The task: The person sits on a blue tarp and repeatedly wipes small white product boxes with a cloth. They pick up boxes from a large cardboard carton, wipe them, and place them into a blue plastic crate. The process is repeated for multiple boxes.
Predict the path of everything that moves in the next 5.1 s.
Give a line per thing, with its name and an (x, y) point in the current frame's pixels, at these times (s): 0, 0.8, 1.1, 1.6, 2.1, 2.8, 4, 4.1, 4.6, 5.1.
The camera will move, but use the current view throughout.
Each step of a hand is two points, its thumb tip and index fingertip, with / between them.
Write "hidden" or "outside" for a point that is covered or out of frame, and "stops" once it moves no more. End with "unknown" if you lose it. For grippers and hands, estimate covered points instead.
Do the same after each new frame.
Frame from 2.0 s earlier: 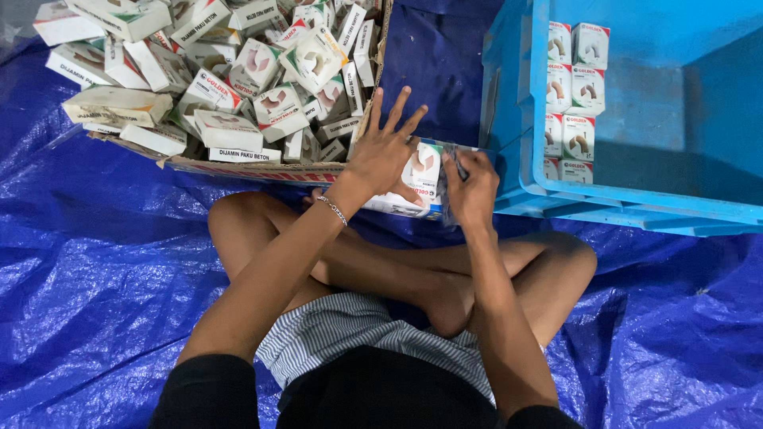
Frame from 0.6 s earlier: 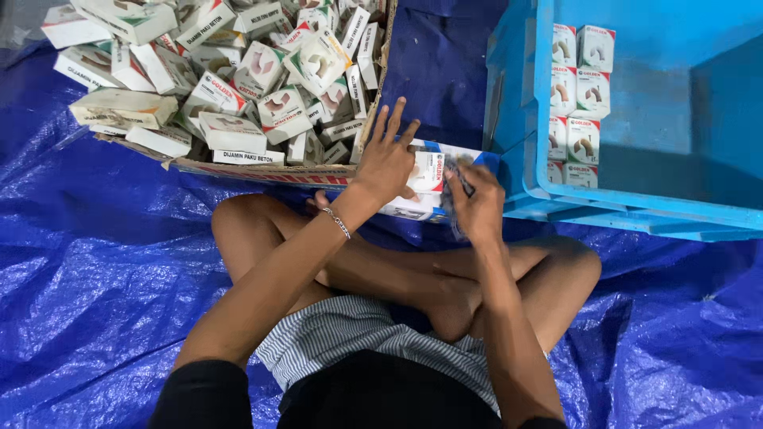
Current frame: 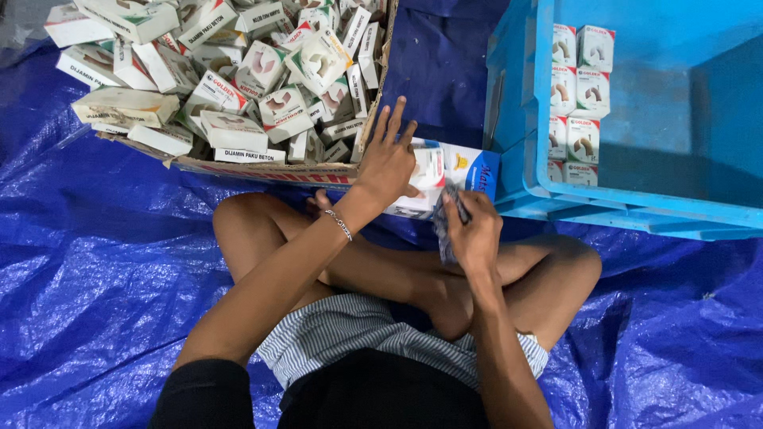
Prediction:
dark grey patterned cloth: (448, 217) (451, 223) (454, 180) (451, 222) (458, 179) (453, 192) (459, 182) (456, 193) (457, 182) (457, 213)
right hand: (448, 196)/(454, 190) (444, 205)/(449, 199) (444, 157)/(449, 151) (445, 203)/(452, 194) (453, 154)/(460, 149) (446, 174)/(453, 168) (448, 161)/(454, 155) (447, 175)/(451, 169) (446, 164)/(450, 158) (449, 197)/(453, 191)

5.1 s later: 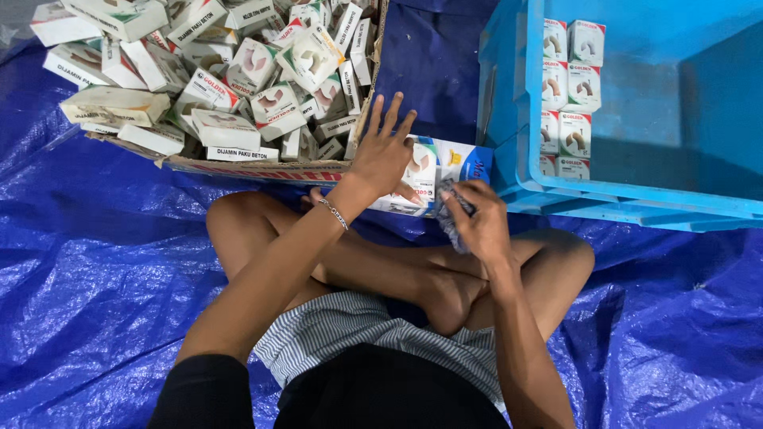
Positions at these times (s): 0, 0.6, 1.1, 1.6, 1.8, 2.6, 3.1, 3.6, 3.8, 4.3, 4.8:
dark grey patterned cloth: (451, 209) (420, 168) (429, 158) (439, 165) (420, 172) (425, 192) (418, 176) (422, 154) (417, 188) (420, 162) (445, 165)
left hand: (418, 202)/(408, 141) (403, 202)/(404, 133) (408, 206)/(407, 143) (407, 207)/(404, 142) (398, 183)/(398, 136) (401, 193)/(398, 145) (407, 196)/(402, 142) (412, 207)/(401, 143) stops
right hand: (442, 192)/(446, 187) (407, 173)/(413, 153) (418, 158)/(424, 144) (429, 164)/(435, 151) (410, 176)/(417, 159) (416, 198)/(424, 184) (410, 184)/(419, 169) (414, 158)/(426, 141) (411, 198)/(420, 181) (412, 169)/(423, 152) (437, 164)/(451, 153)

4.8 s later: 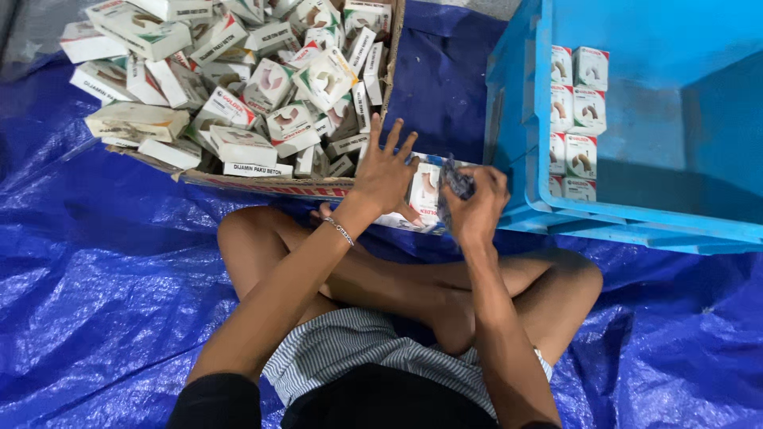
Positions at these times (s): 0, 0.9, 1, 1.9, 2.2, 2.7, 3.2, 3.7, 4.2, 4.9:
dark grey patterned cloth: (454, 185) (461, 214) (460, 212) (467, 191) (461, 174) (446, 205) (437, 210) (432, 189) (435, 178) (430, 195)
left hand: (420, 225)/(416, 161) (409, 219)/(426, 177) (412, 221)/(424, 184) (417, 222)/(413, 168) (410, 215)/(417, 164) (416, 221)/(417, 166) (419, 222)/(415, 166) (424, 225)/(413, 164) (419, 224)/(408, 170) (421, 226)/(415, 167)
right hand: (447, 183)/(461, 172) (429, 239)/(454, 191) (436, 229)/(454, 186) (481, 167)/(475, 153) (450, 174)/(459, 153) (437, 210)/(438, 195) (421, 219)/(430, 198) (418, 192)/(427, 180) (425, 184)/(437, 166) (413, 198)/(426, 187)

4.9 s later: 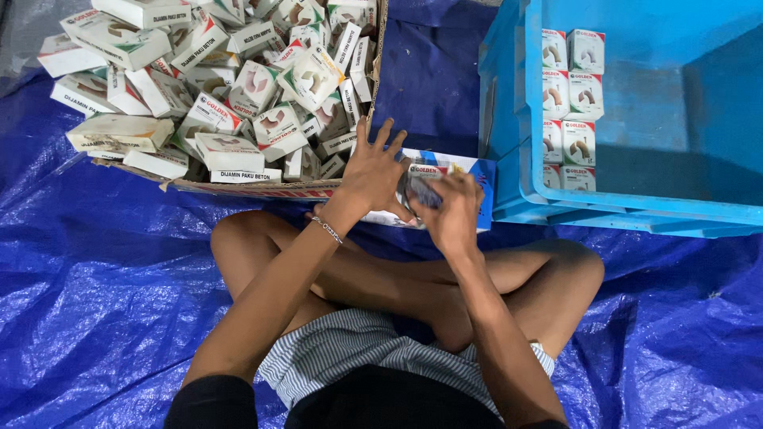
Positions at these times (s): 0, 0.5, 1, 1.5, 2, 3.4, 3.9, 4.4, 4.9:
dark grey patterned cloth: (423, 192) (428, 179) (445, 174) (449, 182) (446, 192) (438, 172) (459, 185) (457, 182) (444, 201)
small stack of white Golden boxes: (423, 189) (421, 192) (426, 193) (426, 194) (426, 193) (425, 192) (425, 191) (420, 188) (434, 156)
left hand: (415, 224)/(407, 164) (414, 221)/(408, 164) (417, 223)/(409, 164) (417, 223)/(411, 165) (416, 223)/(411, 166) (418, 221)/(412, 164) (416, 221)/(408, 164) (411, 222)/(409, 157) (417, 199)/(413, 125)
right hand: (406, 196)/(419, 185) (416, 187)/(428, 168) (432, 181)/(446, 166) (439, 186)/(452, 172) (431, 199)/(448, 184) (426, 178)/(438, 163) (450, 182)/(462, 171) (474, 172)/(479, 160) (432, 203)/(462, 116)

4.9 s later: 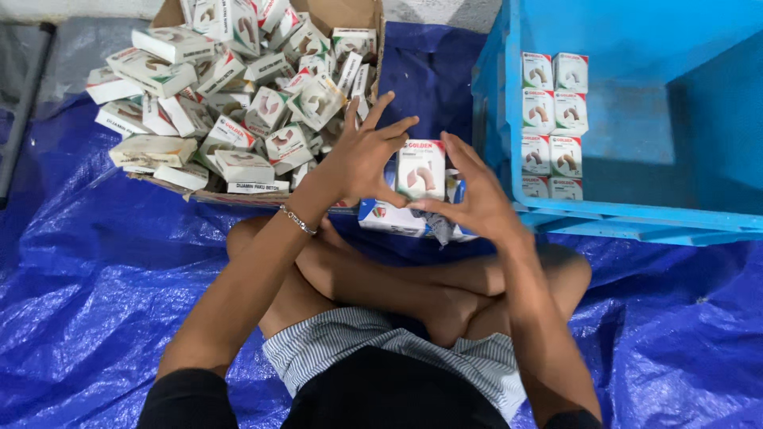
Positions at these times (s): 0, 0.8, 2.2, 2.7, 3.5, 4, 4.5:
small stack of white Golden boxes: (421, 169) (560, 131) (540, 146) (539, 152) stops
white Golden boxes with yellowish stain: (316, 101) (316, 101) (316, 101) (316, 101) (353, 73) (351, 79) (350, 84)
left hand: (407, 207)/(404, 142) (541, 169)/(530, 110) (531, 145)/(525, 144) (534, 126)/(532, 128) (360, 106)/(342, 93) (349, 118)/(346, 100) (351, 129)/(339, 81)
right hand: (419, 210)/(442, 134) (570, 166)/(571, 100) (528, 158)/(527, 156) (533, 131)/(564, 134) (362, 105)/(367, 69) (368, 99)/(340, 38) (355, 109)/(336, 24)

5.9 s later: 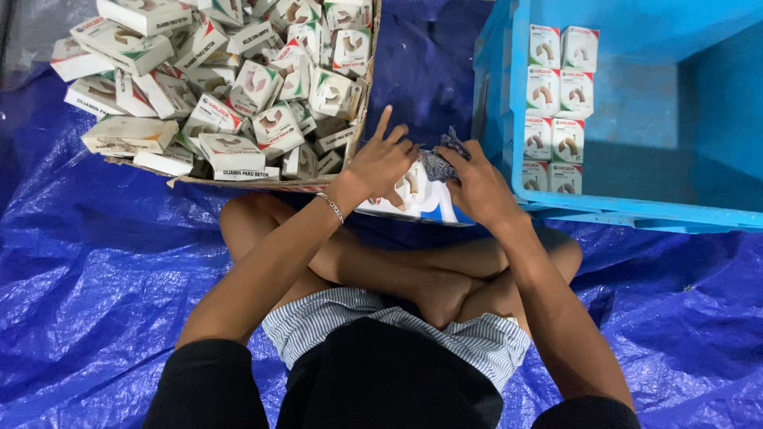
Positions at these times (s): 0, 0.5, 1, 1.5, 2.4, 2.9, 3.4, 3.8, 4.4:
dark grey patterned cloth: (442, 161) (417, 151) (421, 176) (422, 183) (401, 177) (410, 165) (412, 161) (430, 176) (430, 175)
left hand: (398, 204)/(415, 148) (398, 198)/(395, 148) stops
right hand: (452, 180)/(441, 149) (414, 159)/(419, 129) (421, 191)/(421, 165) (412, 193)/(414, 174) (397, 189)/(403, 174) (404, 175)/(408, 160) (405, 175)/(412, 157) (422, 188)/(430, 170) (424, 187)/(434, 175)

